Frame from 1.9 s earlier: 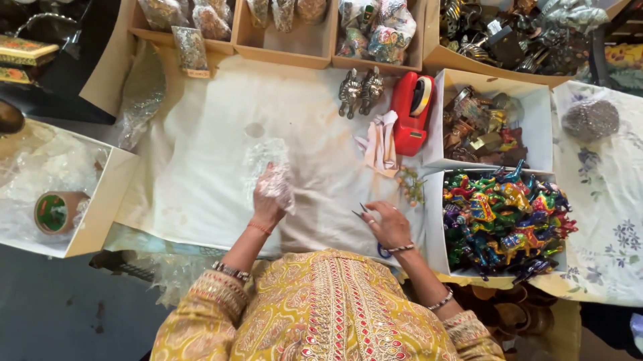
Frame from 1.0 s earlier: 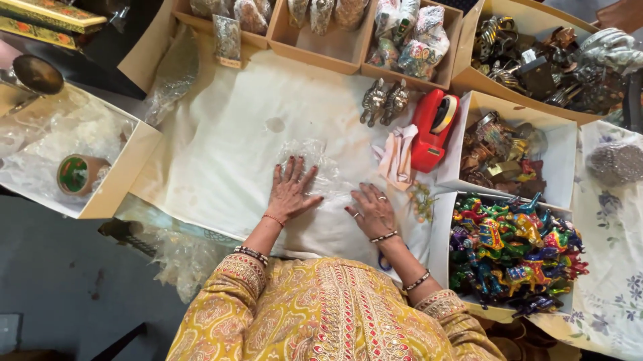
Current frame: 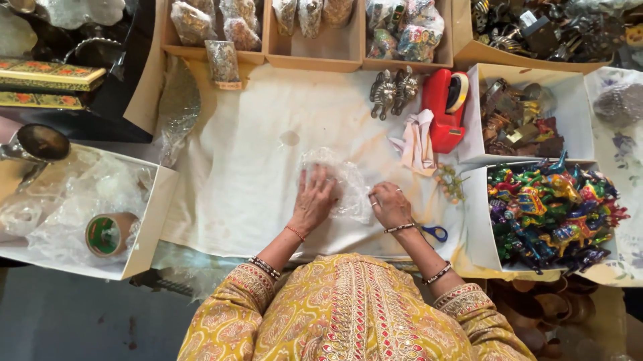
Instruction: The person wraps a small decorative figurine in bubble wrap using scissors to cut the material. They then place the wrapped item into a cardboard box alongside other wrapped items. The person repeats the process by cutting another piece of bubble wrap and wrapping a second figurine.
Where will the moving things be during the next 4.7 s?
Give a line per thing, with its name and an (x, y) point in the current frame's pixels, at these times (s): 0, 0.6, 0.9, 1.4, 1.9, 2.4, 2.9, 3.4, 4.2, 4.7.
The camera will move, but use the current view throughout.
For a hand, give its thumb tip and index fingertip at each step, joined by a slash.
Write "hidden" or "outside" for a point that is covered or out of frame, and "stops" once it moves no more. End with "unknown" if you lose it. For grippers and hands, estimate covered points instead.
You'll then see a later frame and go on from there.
clear bubble wrap sheet: (337, 186) (335, 176) (333, 175) (329, 184) (330, 182) (328, 185) (325, 186) (302, 173) (309, 161) (317, 177)
blue-handled scissors: (430, 231) (430, 231) (430, 231) (430, 231) (430, 231) (430, 231) (430, 231) (418, 228) (420, 233) (376, 219)
left hand: (337, 201)/(333, 179) (350, 207)/(357, 180) (351, 210)/(349, 180) (312, 175)/(310, 151) (311, 160)/(307, 157) (297, 155)/(296, 157) (304, 168)/(303, 164) (269, 146)/(271, 142) (310, 156)/(312, 161) (316, 168)/(322, 170)
right hand: (372, 197)/(372, 196) (315, 225)/(312, 198) (343, 207)/(349, 178) (353, 202)/(359, 175) (353, 202)/(360, 176) (354, 203)/(358, 177) (354, 203)/(360, 175) (431, 233)/(431, 227) (423, 252)/(437, 229) (382, 237)/(375, 220)

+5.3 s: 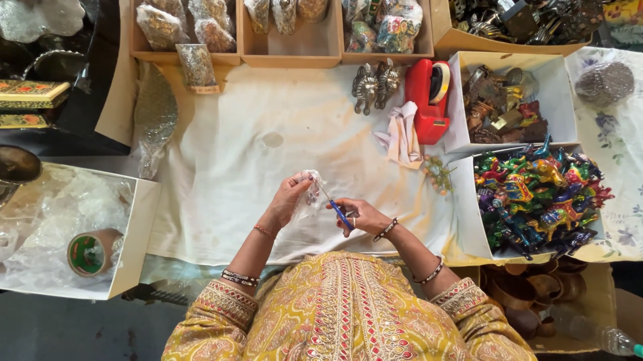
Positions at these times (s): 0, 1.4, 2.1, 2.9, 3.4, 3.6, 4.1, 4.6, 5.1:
clear bubble wrap sheet: (308, 193) (295, 188) (324, 196) (359, 164) (359, 156) (356, 164) (341, 169) (319, 186) (302, 174)
blue-handled scissors: (336, 209) (337, 207) (336, 206) (336, 206) (336, 206) (336, 206) (336, 206) (364, 206) (388, 206)
left hand: (310, 180)/(316, 181) (282, 167)/(283, 169) (311, 181)/(314, 178) (316, 190)/(312, 189) (308, 178)/(309, 179) (241, 156)/(244, 154) (117, 186)/(76, 173) (308, 192)/(318, 180) (292, 178)/(289, 157)
right hand: (340, 222)/(328, 206) (349, 219)/(347, 200) (341, 188)/(340, 188) (400, 171)/(392, 177) (397, 169)/(391, 173) (396, 171)/(391, 175) (384, 172)/(380, 174) (337, 201)/(347, 186) (381, 217)/(392, 211)

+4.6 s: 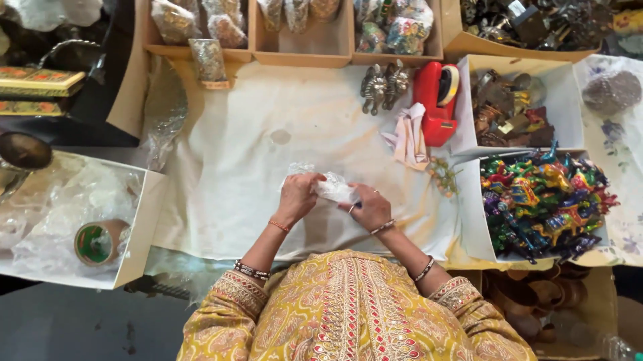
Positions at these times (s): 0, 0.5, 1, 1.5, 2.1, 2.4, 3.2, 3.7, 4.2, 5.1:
clear bubble wrap sheet: (323, 185) (307, 172) (310, 182) (322, 164) (330, 156) (332, 158) (332, 160) (335, 153) (337, 159) (338, 158)
blue-handled scissors: (368, 205) (392, 206) (401, 220) stops
left hand: (313, 190)/(323, 178) (297, 176)/(294, 155) (313, 181)/(318, 170) (284, 176)/(271, 161) (336, 200)/(339, 174) (323, 195)/(327, 176) (295, 183)/(287, 161) (335, 194)/(334, 168) stops
right hand: (341, 200)/(352, 184) (385, 216)/(396, 211) (340, 188)/(339, 187) (348, 179)/(349, 183) (355, 179)/(359, 166) (337, 192)/(334, 173) (329, 211)/(327, 177) (343, 200)/(346, 175) (523, 184)/(528, 179) (557, 211)/(576, 207)

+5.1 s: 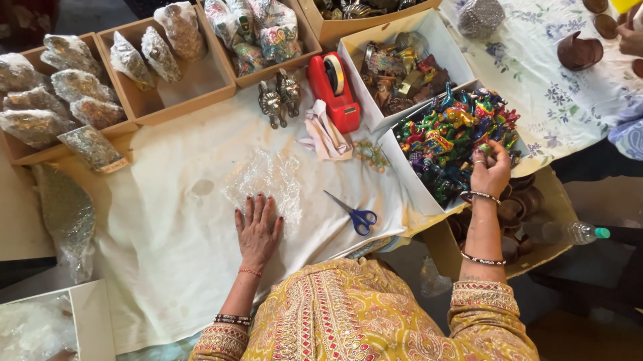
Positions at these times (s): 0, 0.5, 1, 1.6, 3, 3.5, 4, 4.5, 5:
small colorful figurine: (484, 149) (407, 147) (256, 205) (261, 201) (258, 195) (258, 194) (258, 191) (261, 191) (263, 197)
left hand: (279, 218)/(269, 196) (278, 218)/(266, 197) (275, 221)/(239, 201) (268, 226)/(243, 202) (253, 186)/(251, 186) (249, 191)/(239, 191) (235, 176)/(226, 170) (254, 174)/(247, 168) (262, 206)/(262, 196)
right hand: (476, 150)/(489, 141) (412, 149)/(412, 132) (266, 207)/(243, 194) (279, 204)/(262, 194) (278, 208)/(259, 201) (282, 206)/(259, 197) (281, 206)/(259, 198) (281, 207)/(260, 198) (281, 208)/(270, 200)

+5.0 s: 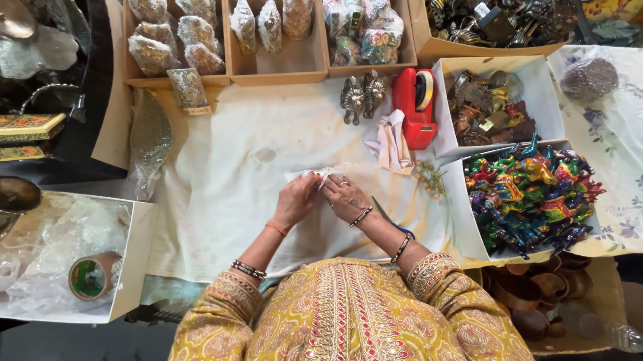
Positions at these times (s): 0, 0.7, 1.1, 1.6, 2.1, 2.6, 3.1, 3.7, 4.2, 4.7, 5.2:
clear bubble wrap sheet: (321, 178) (313, 178) (315, 177) (311, 181) (320, 178) (322, 177) (319, 175) (319, 182) (312, 192) stops
small colorful figurine: (320, 182) (313, 180) (312, 180) (310, 181) (314, 183) (318, 181) (317, 180) (317, 185) (312, 192) stops
left hand: (316, 189)/(320, 181) (310, 194)/(319, 186) (307, 203)/(311, 196) (272, 194)/(277, 172) (304, 200)/(304, 196) (313, 186)/(305, 172) (319, 193)/(316, 175) (317, 200)/(317, 184) (316, 198)/(313, 184) (316, 199)/(317, 182) (316, 194)/(314, 181)
right hand: (331, 198)/(323, 187) (328, 193)/(316, 178) (328, 200)/(315, 183) (333, 199)/(317, 186) (332, 204)/(316, 187) (333, 207)/(319, 189) (335, 195)/(331, 178) (319, 189)/(325, 164) (309, 207)/(310, 182) (323, 186)/(319, 178) (321, 197)/(312, 193)

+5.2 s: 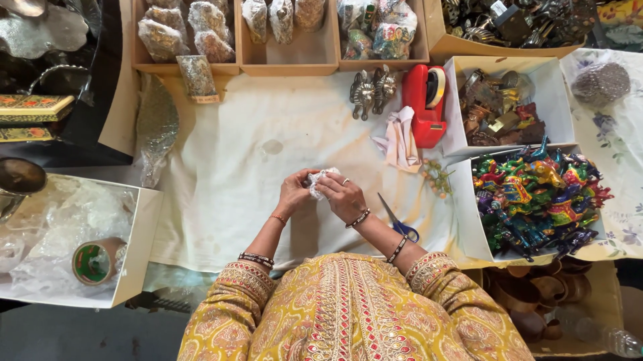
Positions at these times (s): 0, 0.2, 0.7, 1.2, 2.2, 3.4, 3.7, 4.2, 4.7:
right hand: (327, 190)/(318, 186) (330, 193)/(318, 185) (329, 195)/(325, 189) (337, 178)/(336, 178) (329, 187)/(330, 179) (329, 179)/(335, 171) (329, 181)/(326, 172) (327, 177)/(326, 170) (327, 174)/(326, 169)

